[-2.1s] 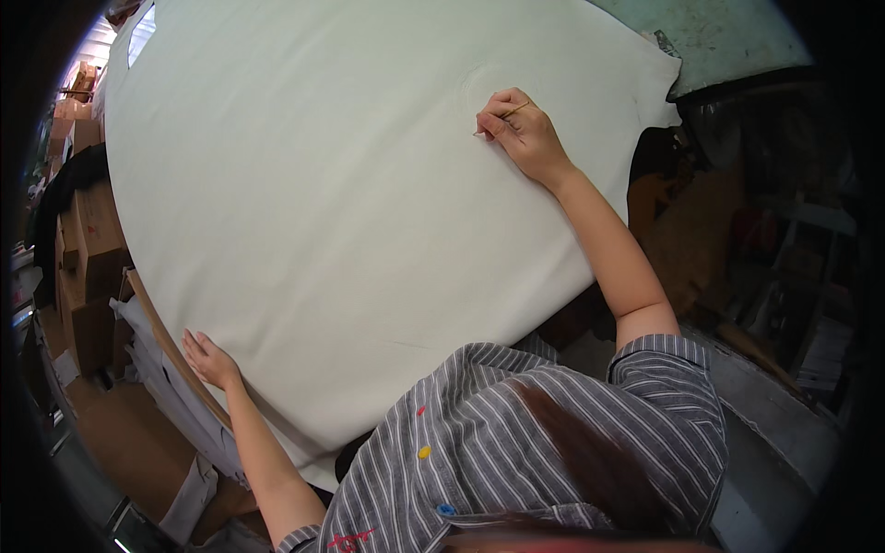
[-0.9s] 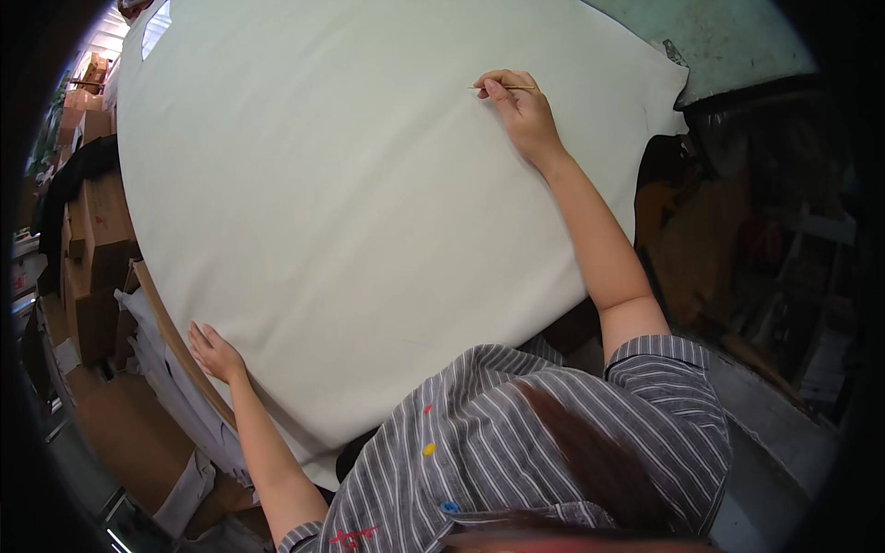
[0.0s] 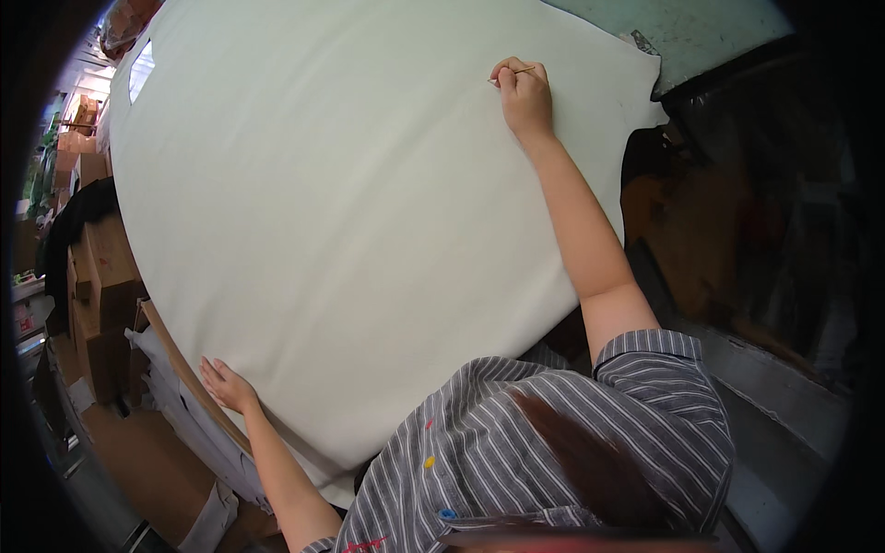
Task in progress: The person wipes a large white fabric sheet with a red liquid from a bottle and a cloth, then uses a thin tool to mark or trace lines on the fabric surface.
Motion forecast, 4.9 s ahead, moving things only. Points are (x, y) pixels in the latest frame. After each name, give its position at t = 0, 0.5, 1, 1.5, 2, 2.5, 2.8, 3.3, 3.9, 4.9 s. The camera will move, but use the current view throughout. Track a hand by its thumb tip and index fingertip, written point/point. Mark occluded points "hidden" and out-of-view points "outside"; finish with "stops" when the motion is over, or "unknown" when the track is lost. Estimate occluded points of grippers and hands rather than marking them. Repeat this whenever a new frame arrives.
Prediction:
thin gold marking pen: (510, 75) (653, 106) (622, 78) (638, 117) (670, 114) (657, 106) (623, 64) (567, 98) (293, 34) (265, 17)
right hand: (504, 71)/(491, 80) (645, 97)/(634, 96) (618, 70)/(605, 68) (614, 116)/(612, 97) (669, 100)/(648, 101) (650, 91)/(636, 94) (618, 59)/(615, 54) (558, 85)/(548, 84) (283, 29)/(282, 47) (251, 20)/(262, 30)

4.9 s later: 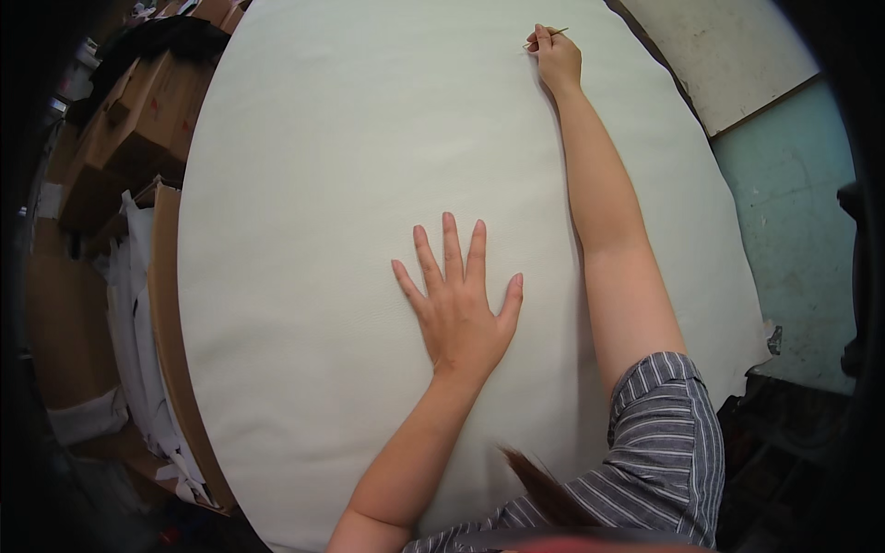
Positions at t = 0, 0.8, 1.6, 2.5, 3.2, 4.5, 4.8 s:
thin gold marking pen: (545, 37) (532, 39) (558, 47) (464, 71) (645, 105) (615, 501) (588, 455)
large white leather sheet: (415, 166) (415, 166) (415, 166) (415, 166) (415, 166) (415, 166) (453, 267)
right hand: (534, 25)/(527, 43) (529, 26)/(521, 47) (548, 33)/(536, 50) (444, 63)/(428, 66) (648, 100)/(632, 94) (613, 496)/(610, 477) (585, 454)/(574, 438)

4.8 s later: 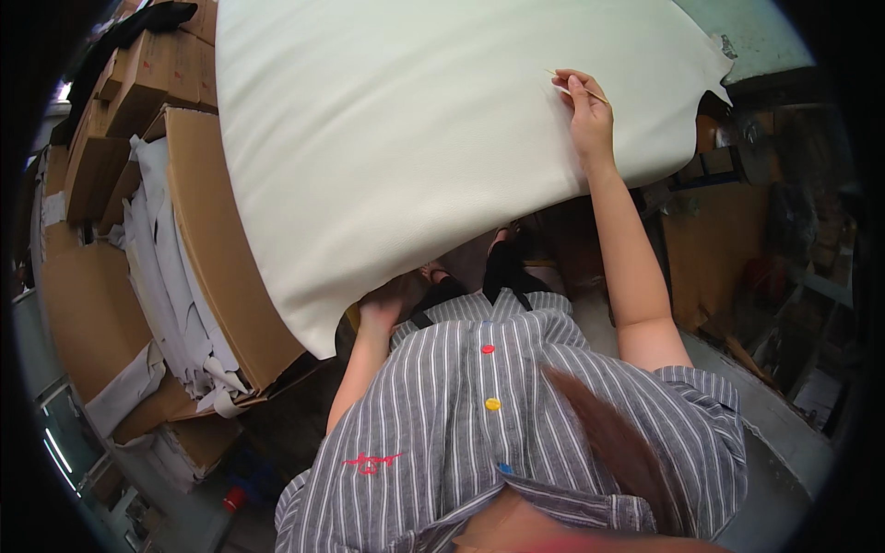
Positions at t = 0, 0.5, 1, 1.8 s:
thin gold marking pen: (578, 87) (486, 184) (422, 216) (522, 298)
large white leather sheet: (436, 62) (409, 103) (400, 123) (452, 119)
left hand: (373, 267)/(388, 255) (375, 258)/(427, 242) (381, 254)/(438, 235) (474, 224)/(522, 242)
right hand: (572, 81)/(557, 75) (480, 182)/(467, 179) (416, 224)/(413, 222) (515, 298)/(513, 294)

